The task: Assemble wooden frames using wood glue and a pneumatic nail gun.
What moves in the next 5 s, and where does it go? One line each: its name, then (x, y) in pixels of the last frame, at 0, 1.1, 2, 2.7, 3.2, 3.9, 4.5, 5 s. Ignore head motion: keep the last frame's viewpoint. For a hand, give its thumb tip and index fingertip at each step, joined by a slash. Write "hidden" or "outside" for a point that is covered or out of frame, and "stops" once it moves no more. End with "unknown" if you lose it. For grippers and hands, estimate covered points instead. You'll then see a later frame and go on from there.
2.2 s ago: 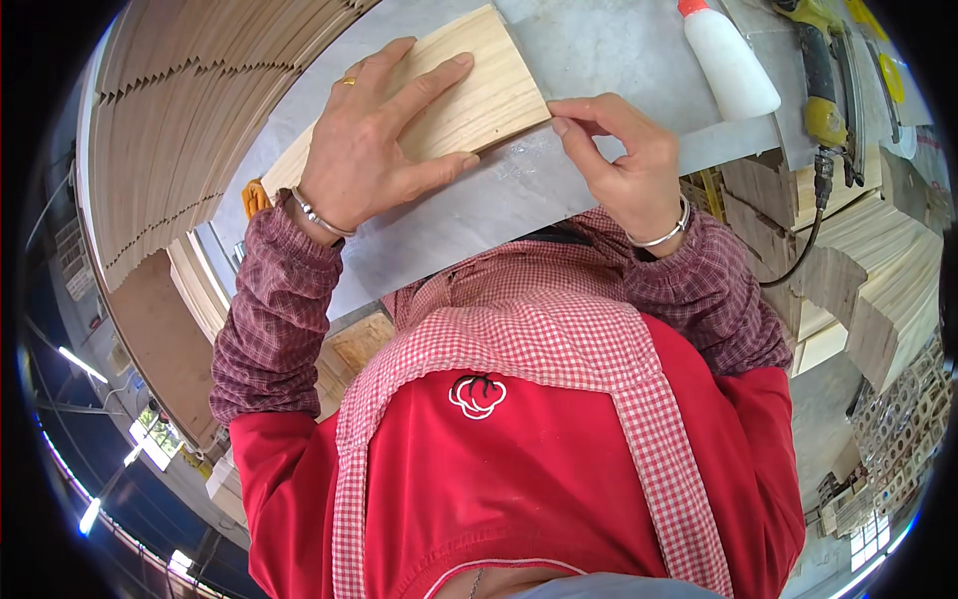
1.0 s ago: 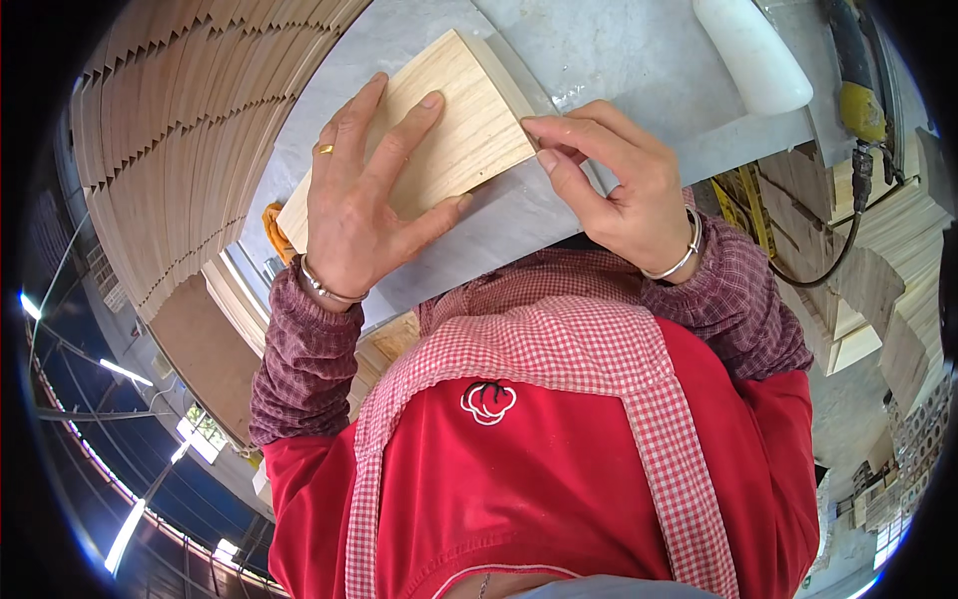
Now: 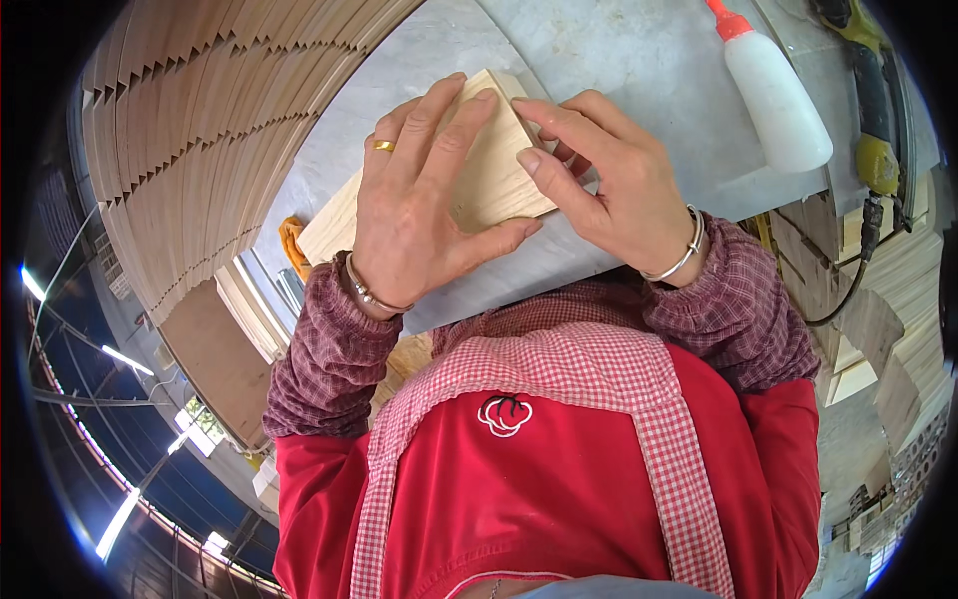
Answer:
wooden box with bottom panel: (431, 172) (440, 191) (420, 200) (426, 190) stops
yellow pneumatic nail gun: (868, 87) (868, 87) hidden outside outside outside (706, 81) (770, 177)
left hand: (523, 220)/(499, 102) (542, 205)/(504, 99) (548, 176)/(498, 90) unknown
right hand: (540, 158)/(524, 112) (580, 221)/(570, 194) (844, 59)/(872, 53) (681, 47)/(697, 1) (684, 84)/(705, 44) (690, 94)/(688, 37) (724, 209)/(710, 118) (743, 319)/(757, 250)

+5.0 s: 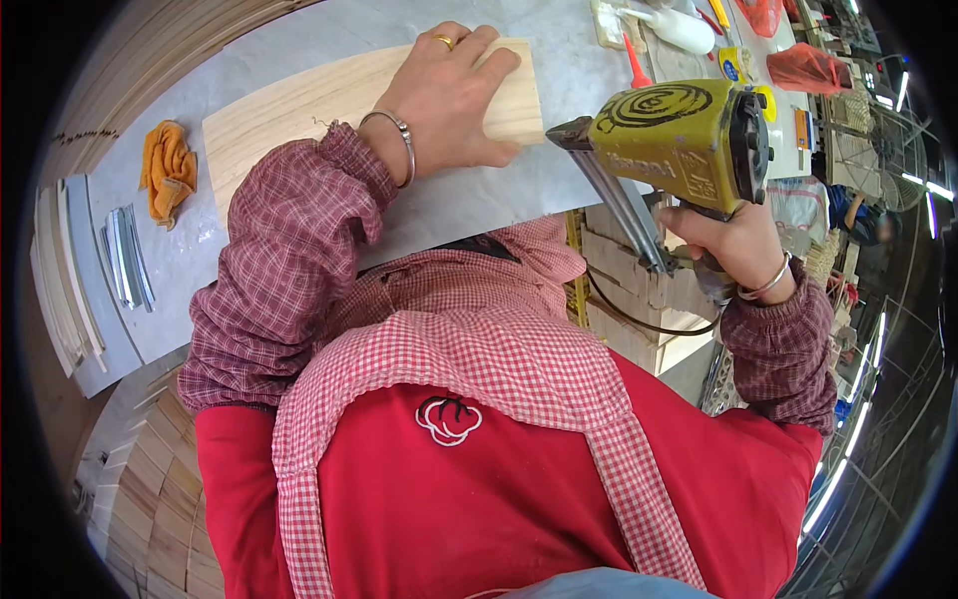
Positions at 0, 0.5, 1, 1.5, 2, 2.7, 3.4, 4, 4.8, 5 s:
wooden box with bottom panel: (374, 114) (373, 115) (367, 114) (370, 115) (400, 133) (445, 163) (461, 184) (442, 215) (490, 232) (483, 233)
yellow pneumatic nail gun: (677, 153) (665, 163) (671, 161) (635, 166) (658, 159) (665, 138) (663, 126) (619, 139) (593, 163) (591, 163)
left hand: (500, 133)/(516, 59) (501, 133)/(515, 58) (309, 176)/(320, 72) (343, 169)/(350, 62) unknown
right hand: (675, 218)/(674, 185) (661, 226)/(662, 199) (662, 226)/(662, 203) (630, 246)/(634, 214) (653, 245)/(653, 211) (652, 215)/(657, 210) (661, 215)/(655, 184) (633, 232)/(634, 196) (626, 259)/(614, 185) (631, 260)/(613, 183)

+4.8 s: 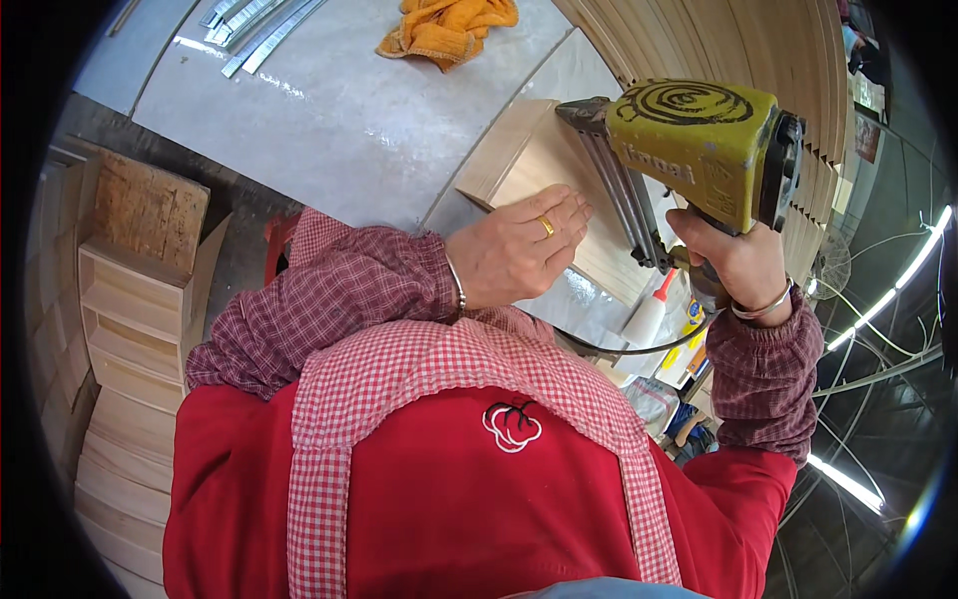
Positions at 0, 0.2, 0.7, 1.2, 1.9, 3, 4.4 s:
wooden box with bottom panel: (557, 183) (551, 181) (537, 168) (524, 140) (540, 135) (571, 136) (164, 187)
yellow pneumatic nail gun: (692, 153) (685, 156) (673, 171) (655, 180) (703, 186) (683, 263) hidden
left hand: (559, 245)/(579, 227) (555, 242)/(573, 226) (558, 239)/(569, 233) (534, 255)/(552, 238) (529, 227)/(541, 213) (527, 151)/(580, 95) (228, 218)/(226, 217)
right hand: (676, 223)/(685, 177) (674, 230)/(682, 179) (661, 241)/(657, 206) (653, 258)/(651, 216) (686, 236)/(701, 200) (669, 266)/(679, 277) (400, 220)/(375, 179)

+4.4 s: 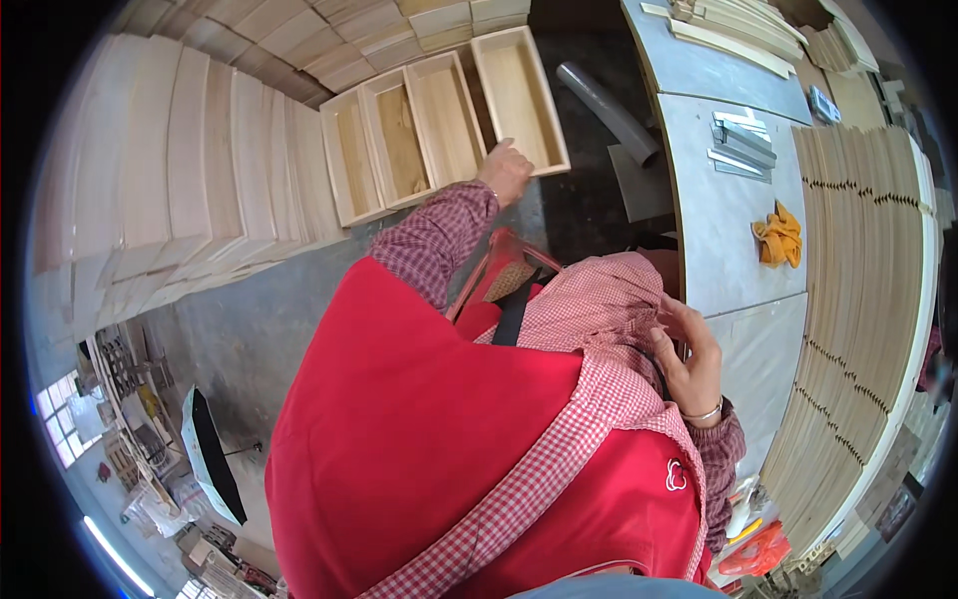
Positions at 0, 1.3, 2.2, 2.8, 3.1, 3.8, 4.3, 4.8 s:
grooved wooden strip that folds into a frame: hidden (930, 318) (887, 409) (692, 361) (732, 405) (761, 397) (775, 375) (773, 379)
left hand: (521, 177)/(520, 175) (933, 297)/(944, 284) (886, 363)/(912, 350) (703, 329)/(712, 314) (694, 202)/(693, 203) (747, 238)/(744, 225) (752, 321)/(781, 302) (755, 336)/(795, 322)
right hand: (656, 335)/(668, 301) (790, 540)/(802, 527) (821, 533)/(829, 505) (715, 529)/(718, 518) (733, 522)/(740, 522) (789, 462)/(821, 457) (765, 407)/(807, 387) (749, 397)/(787, 374)

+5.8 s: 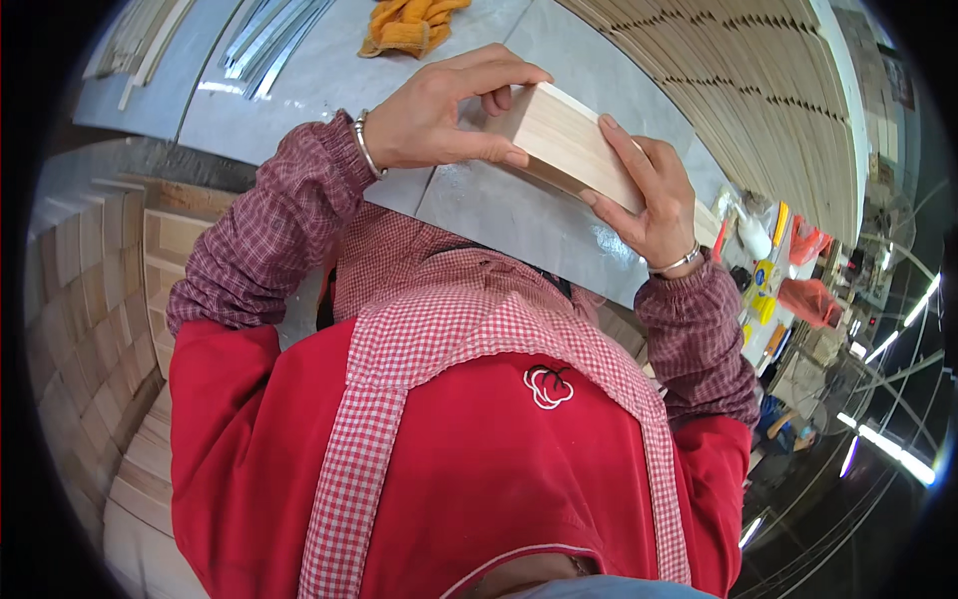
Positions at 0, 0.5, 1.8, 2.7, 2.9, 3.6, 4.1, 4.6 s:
yellow pneumatic nail gun: (739, 280) hidden (754, 167) (722, 138) (732, 184) (722, 195) (811, 290) (752, 293)
grooved wooden strip that folds into a frame: (584, 153) (622, 182) (579, 157) (575, 157) (565, 152) (557, 149) (612, 150) (605, 141)
left hand: (509, 155)/(551, 86) (494, 153)/(533, 81) (522, 166)/(562, 92) (521, 162)/(562, 93) (521, 159)/(561, 89) (521, 157)/(558, 87) (564, 84)/(573, 54) (539, 25)/(523, 34)
right hand: (585, 194)/(602, 127) (730, 265)/(751, 254) (723, 262)/(733, 264) (704, 254)/(713, 224) (698, 289)/(707, 242) (689, 300)/(687, 246) (774, 326)/(777, 319) (730, 315)/(736, 319)

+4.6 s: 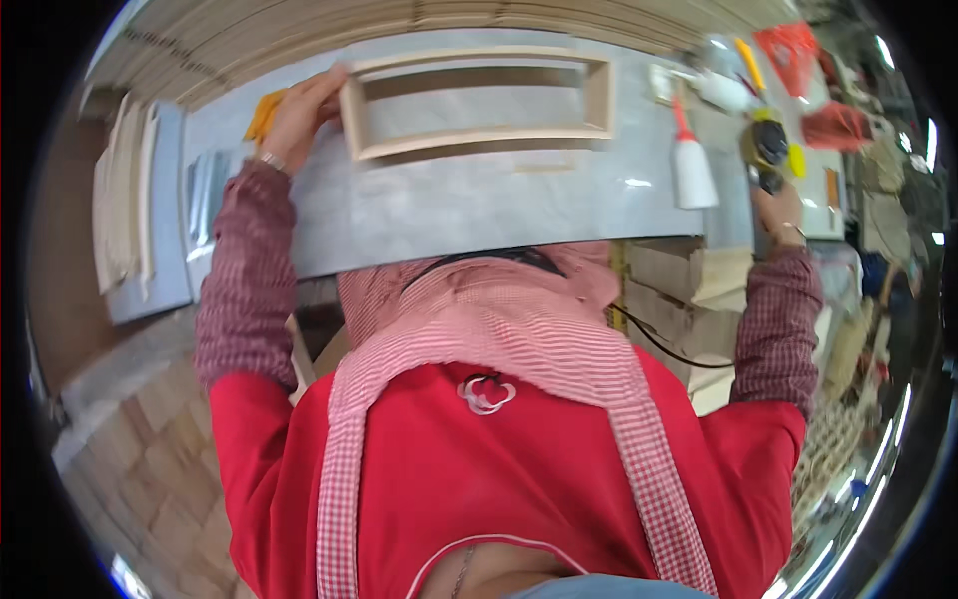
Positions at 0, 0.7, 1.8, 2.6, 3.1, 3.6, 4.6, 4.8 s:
yellow pneumatic nail gun: (766, 153) (741, 136) (729, 130) (729, 130) (729, 130) (729, 130) hidden hidden
grooved wooden strip that folds into a frame: (479, 102) (480, 105) (476, 128) (457, 131) (437, 131) (433, 132) (441, 129) (442, 129)
white glue bottle with red nozzle: (692, 168) (692, 168) (696, 157) (609, 97) (522, 98) (501, 102) (499, 32) (517, 33)
left hand: (343, 68)/(356, 77) (348, 92)/(354, 68) (324, 180)/(326, 162) (357, 179)/(352, 172) (358, 183)/(354, 179) (359, 183)/(355, 182) unknown
right hand: (758, 189)/(769, 190) (734, 152)/(754, 155) (683, 173)/(711, 159) (645, 93)/(625, 81) (537, 79)/(535, 55) (509, 88)/(517, 50) (511, 15)/outside (531, 18)/outside

